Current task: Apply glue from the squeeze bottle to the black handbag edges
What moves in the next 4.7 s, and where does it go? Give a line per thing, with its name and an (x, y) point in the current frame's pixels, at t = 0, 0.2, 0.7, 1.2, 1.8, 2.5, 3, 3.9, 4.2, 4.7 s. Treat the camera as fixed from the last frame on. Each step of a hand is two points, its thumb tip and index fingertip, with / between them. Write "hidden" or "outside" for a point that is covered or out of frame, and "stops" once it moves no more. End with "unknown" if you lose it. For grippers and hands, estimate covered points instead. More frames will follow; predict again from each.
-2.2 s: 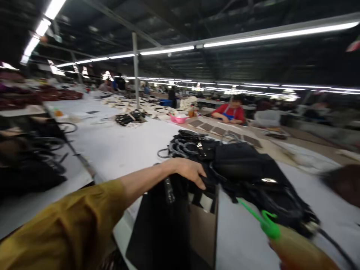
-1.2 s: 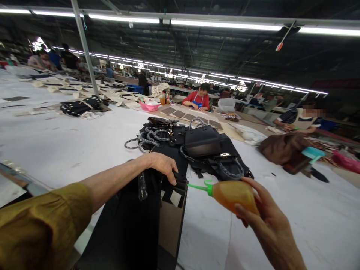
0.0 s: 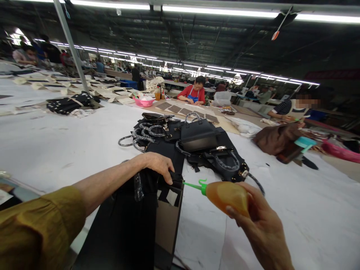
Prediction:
black handbag with tan-lined side and wrapped handles: (134, 223) (134, 222) (135, 223) (141, 212) (140, 208) (142, 209) (145, 210) (146, 208) (145, 210) (152, 204)
amber glue squeeze bottle with green nozzle: (226, 197) (226, 198) (226, 197) (247, 200) (233, 192) (229, 190) (226, 195) (218, 217) (215, 225) (217, 219)
left hand: (171, 185)/(171, 185) (171, 185)/(172, 185) (172, 185)/(173, 184) (178, 175)/(177, 172) (172, 175)/(173, 173) (172, 177)/(171, 174) (171, 180)/(170, 176) (170, 182)/(170, 177) (170, 182)/(170, 179) (175, 178)/(180, 177)
right hand: (227, 200)/(234, 185) (228, 202)/(235, 188) (228, 201)/(234, 187) (251, 203)/(255, 187) (236, 196)/(244, 181) (234, 192)/(238, 179) (230, 198)/(233, 183) (219, 220)/(223, 203) (215, 228)/(219, 210) (219, 222)/(223, 204)

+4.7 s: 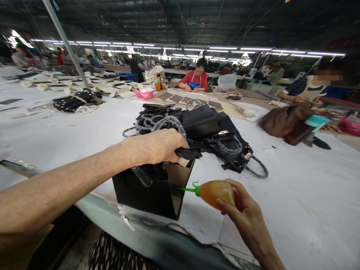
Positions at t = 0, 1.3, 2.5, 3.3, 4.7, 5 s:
black handbag with tan-lined side and wrapped handles: (153, 181) (141, 192) (136, 204) (134, 210) (133, 213) (133, 214)
amber glue squeeze bottle with green nozzle: (215, 194) (200, 184) (198, 184) (196, 194) (196, 202) (194, 205)
left hand: (174, 159)/(178, 158) (159, 177)/(161, 171) (155, 183)/(155, 178) (155, 192)/(155, 187) stops
right hand: (217, 196)/(222, 182) (200, 184)/(205, 176) (198, 183)/(203, 178) (197, 190)/(201, 189) (197, 196)/(198, 196) (196, 200)/(197, 199)

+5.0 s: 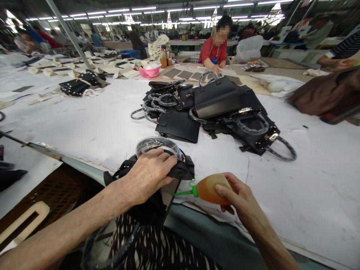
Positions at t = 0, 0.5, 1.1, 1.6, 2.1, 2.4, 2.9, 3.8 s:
black handbag with tan-lined side and wrapped handles: (148, 195) (147, 196) (148, 192) (148, 191) (148, 192) (149, 191) (148, 192) (152, 180)
amber glue squeeze bottle with green nozzle: (213, 188) (212, 195) (213, 204) (215, 206) (216, 219) (221, 230) (215, 204) (211, 181)
left hand: (169, 176)/(170, 170) (170, 175)/(170, 170) (169, 174)/(169, 167) (169, 174)/(170, 167) (169, 173)/(169, 166) (169, 173)/(169, 166) (170, 172)/(170, 166) (171, 161)/(170, 157)
right hand: (215, 183)/(215, 182) (214, 190)/(213, 189) (216, 198)/(212, 195) (218, 196)/(214, 201) (219, 209)/(215, 210) (221, 231)/(226, 209) (215, 208)/(222, 195) (209, 185)/(215, 170)

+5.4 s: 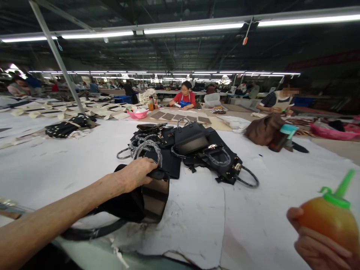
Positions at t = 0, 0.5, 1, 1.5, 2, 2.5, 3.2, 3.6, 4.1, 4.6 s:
black handbag with tan-lined side and wrapped handles: (138, 195) (170, 166) (174, 193) (158, 189) (157, 190) (162, 203) stops
amber glue squeeze bottle with green nozzle: hidden (301, 214) (227, 158) (196, 148) (199, 149) (204, 164) (208, 165) (210, 166) stops
left hand: (148, 178)/(153, 175) (190, 204)/(189, 206) (173, 228)/(172, 235) (136, 231)/(139, 228) (177, 199)/(171, 200) (145, 203)/(147, 204) (153, 188)/(156, 193) (153, 192)/(152, 184) (139, 181)/(140, 180) (152, 170)/(153, 155)

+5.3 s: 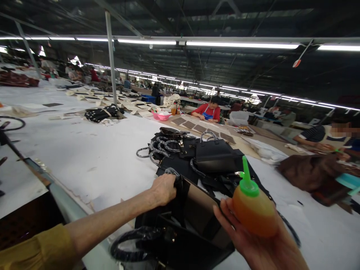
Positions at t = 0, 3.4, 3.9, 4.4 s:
black handbag with tan-lined side and wrapped handles: (183, 229) (141, 244) (145, 239) (137, 245)
amber glue squeeze bottle with green nozzle: (254, 210) hidden hidden (263, 244)
left hand: (173, 190)/(176, 187) (171, 210)/(171, 203) (167, 217)/(171, 205) (166, 213)/(168, 203)

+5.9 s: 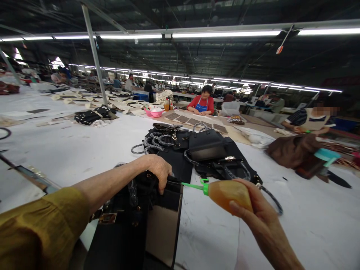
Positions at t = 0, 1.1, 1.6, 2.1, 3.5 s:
amber glue squeeze bottle with green nozzle: (229, 197) (227, 203) (226, 204) (223, 214) (215, 248)
right hand: (232, 196)/(234, 182) (229, 202)/(231, 188) (227, 205)/(229, 189) (223, 217)/(225, 199) (214, 253)/(215, 230)

